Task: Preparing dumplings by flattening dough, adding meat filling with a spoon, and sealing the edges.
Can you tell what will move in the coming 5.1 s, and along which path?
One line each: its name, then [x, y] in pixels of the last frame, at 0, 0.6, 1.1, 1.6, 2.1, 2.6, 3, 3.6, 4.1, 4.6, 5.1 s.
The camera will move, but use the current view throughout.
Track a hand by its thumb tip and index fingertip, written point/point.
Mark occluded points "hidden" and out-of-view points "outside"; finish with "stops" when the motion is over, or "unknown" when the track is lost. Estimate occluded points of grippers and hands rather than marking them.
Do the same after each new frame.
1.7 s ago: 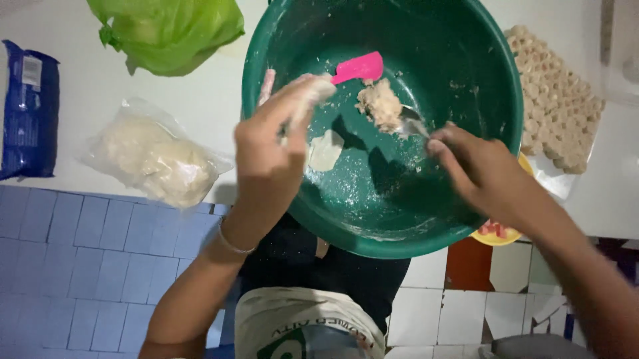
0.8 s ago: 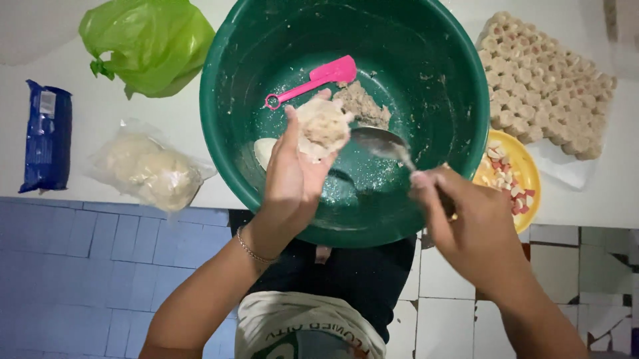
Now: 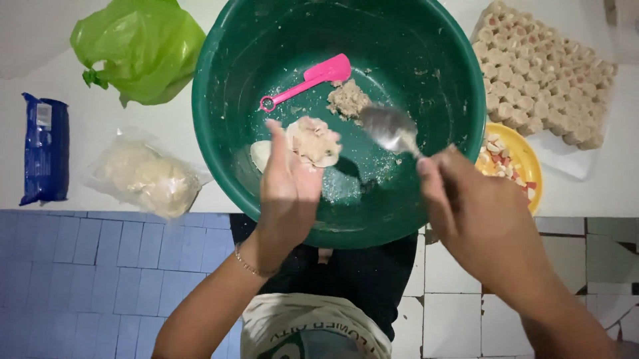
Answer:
metal spoon: [404, 140] [433, 118] [392, 146] [365, 154] [357, 146] [379, 129] [372, 130] [362, 147] [362, 145] [376, 133] [370, 141]
dumpling wrapper with filling: [313, 143] [371, 182] [301, 131] [306, 148] [311, 146] [329, 118] [324, 126] [316, 144] [321, 133] [325, 124] [315, 132]
left hand: [267, 126]/[311, 112] [408, 219]/[390, 147] [338, 144]/[334, 101] [331, 171]/[334, 165] [354, 186]/[346, 139] [359, 155]/[349, 116] [354, 165]/[353, 115] [360, 165]/[351, 149] [358, 176]/[342, 143] [351, 165]/[347, 94] [349, 151]/[347, 134]
right hand: [425, 170]/[427, 195] [396, 196]/[401, 166] [419, 179]/[433, 217] [395, 179]/[388, 169] [381, 174]/[389, 195] [398, 154]/[415, 171] [392, 153]/[404, 178] [382, 169]/[399, 200] [379, 165]/[405, 193] [394, 153]/[414, 192] [388, 162]/[403, 193]

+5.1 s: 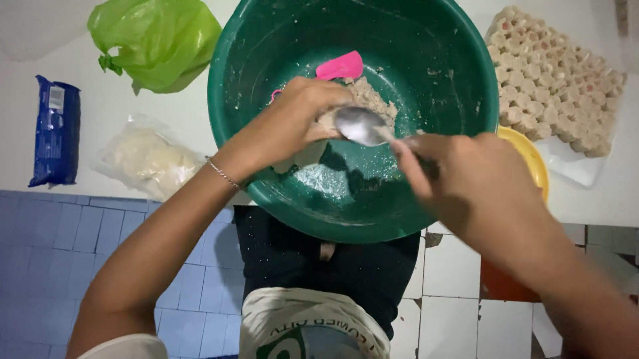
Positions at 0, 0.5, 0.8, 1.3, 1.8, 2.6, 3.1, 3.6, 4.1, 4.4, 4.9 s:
metal spoon: [380, 133] [364, 133] [380, 127] [366, 131] stops
dumpling wrapper with filling: [327, 121] [318, 111] [313, 105] [308, 126] [357, 167] [432, 187] [578, 143] [559, 134] [549, 129] [548, 127] [569, 127]
left hand: [360, 141]/[359, 124] [366, 160]/[354, 129] [336, 136]/[341, 84] [366, 162]/[325, 144] [308, 177]/[353, 86] [431, 175]/[430, 133] [348, 174]/[350, 151] [343, 175]/[347, 156] [341, 178]/[343, 159] [343, 178]/[342, 158] [330, 158]/[333, 137]
right hand: [400, 153]/[413, 185] [380, 151]/[394, 179] [387, 136]/[405, 159] [382, 129]/[399, 118] [349, 192]/[354, 151] [431, 210]/[439, 171] [565, 148]/[579, 133] [548, 138]/[569, 131] [538, 129]/[551, 118] [537, 134]/[549, 120] [566, 129]/[601, 106]

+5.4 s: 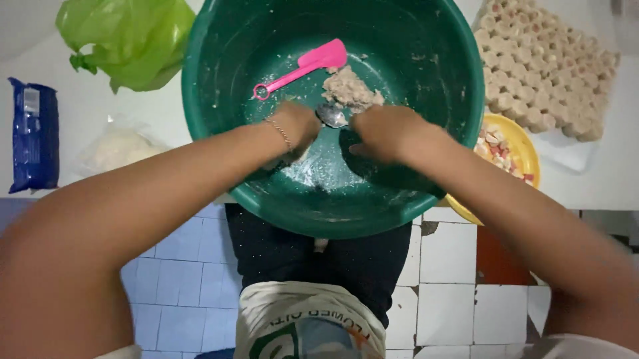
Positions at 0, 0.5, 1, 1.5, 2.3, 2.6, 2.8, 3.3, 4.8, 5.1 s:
metal spoon: [341, 120] [346, 113] [359, 108] [337, 136] [336, 122] [377, 110] [374, 137] [360, 162] [474, 104] [400, 147]
dumpling wrapper with filling: [303, 118] [302, 94] [277, 79] [282, 72] [273, 45] [342, 118] [332, 119] [328, 117] [338, 169] [299, 140]
left hand: [306, 142]/[302, 144] [304, 99]/[287, 106] [279, 66]/[285, 65] [283, 67]/[282, 46] [261, 48]/[287, 42] [334, 148]/[308, 103] [315, 142]/[301, 114] [303, 132]/[299, 108] [385, 183]/[379, 147] [334, 145]/[324, 133]
right hand: [352, 149]/[369, 142] [374, 122]/[368, 116] [370, 133]/[374, 129] [357, 155]/[364, 160] [357, 132]/[356, 156] [393, 129]/[402, 173] [393, 148]/[404, 177] [389, 198]/[378, 189] [415, 172]/[415, 173] [436, 176]/[439, 216]

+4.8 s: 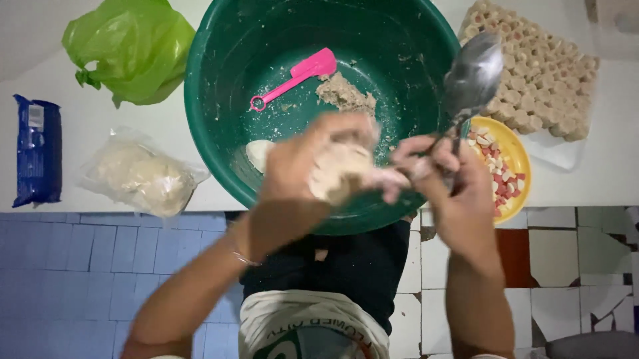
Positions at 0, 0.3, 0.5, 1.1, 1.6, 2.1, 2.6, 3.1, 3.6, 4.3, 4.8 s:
metal spoon: [463, 108] [397, 150] [364, 149] [359, 150] [347, 169] [346, 168] [362, 149] [361, 143] [338, 157] [355, 109] [345, 113]
dumpling wrapper with filling: [339, 172] [302, 146] [294, 138] [306, 139] [302, 155] [308, 146] [315, 137] [304, 131] [301, 129] [296, 127] [278, 108]
left hand: [384, 182]/[377, 149] [334, 150]/[325, 138] [293, 135]/[319, 108] [319, 163]/[320, 141] [329, 177]/[326, 159] [346, 196]/[334, 166] [348, 168]/[335, 135] [332, 161]/[327, 123] [336, 171]/[329, 150] [321, 148]/[309, 127] [308, 128]/[293, 112]
right hand: [412, 172]/[411, 174] [431, 175]/[436, 214] [394, 175]/[402, 187] [382, 168]/[391, 183] [378, 184]/[389, 197] [373, 190]/[390, 203] [382, 169]/[390, 182] [381, 163]/[393, 184] [365, 175]/[377, 199] [377, 133]/[373, 117] [368, 137]/[369, 135]

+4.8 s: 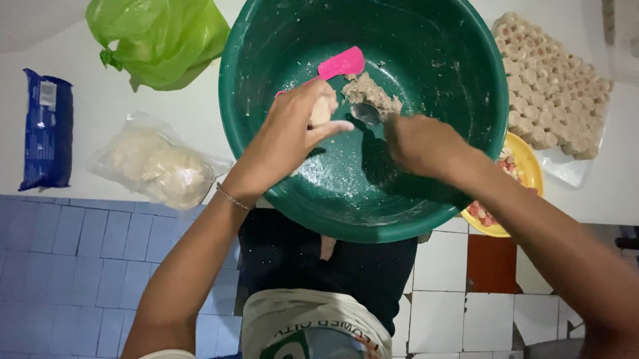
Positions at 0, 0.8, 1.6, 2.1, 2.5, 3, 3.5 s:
metal spoon: [375, 117] [448, 151] [427, 160] [403, 162] [407, 159] [405, 161] [399, 157]
dumpling wrapper with filling: [321, 110] [364, 136] [366, 144] hidden hidden hidden hidden
left hand: [350, 133]/[335, 115] [381, 167]/[387, 140] [399, 166]/[408, 135] [394, 169]/[400, 144] [397, 168]/[401, 139] [396, 174]/[393, 147] [399, 181]/[393, 148]
right hand: [398, 144]/[396, 140] [467, 178]/[474, 201] [460, 193]/[465, 200] [434, 185]/[445, 209] [439, 184]/[456, 209] [435, 185]/[450, 213] [428, 187]/[442, 208]

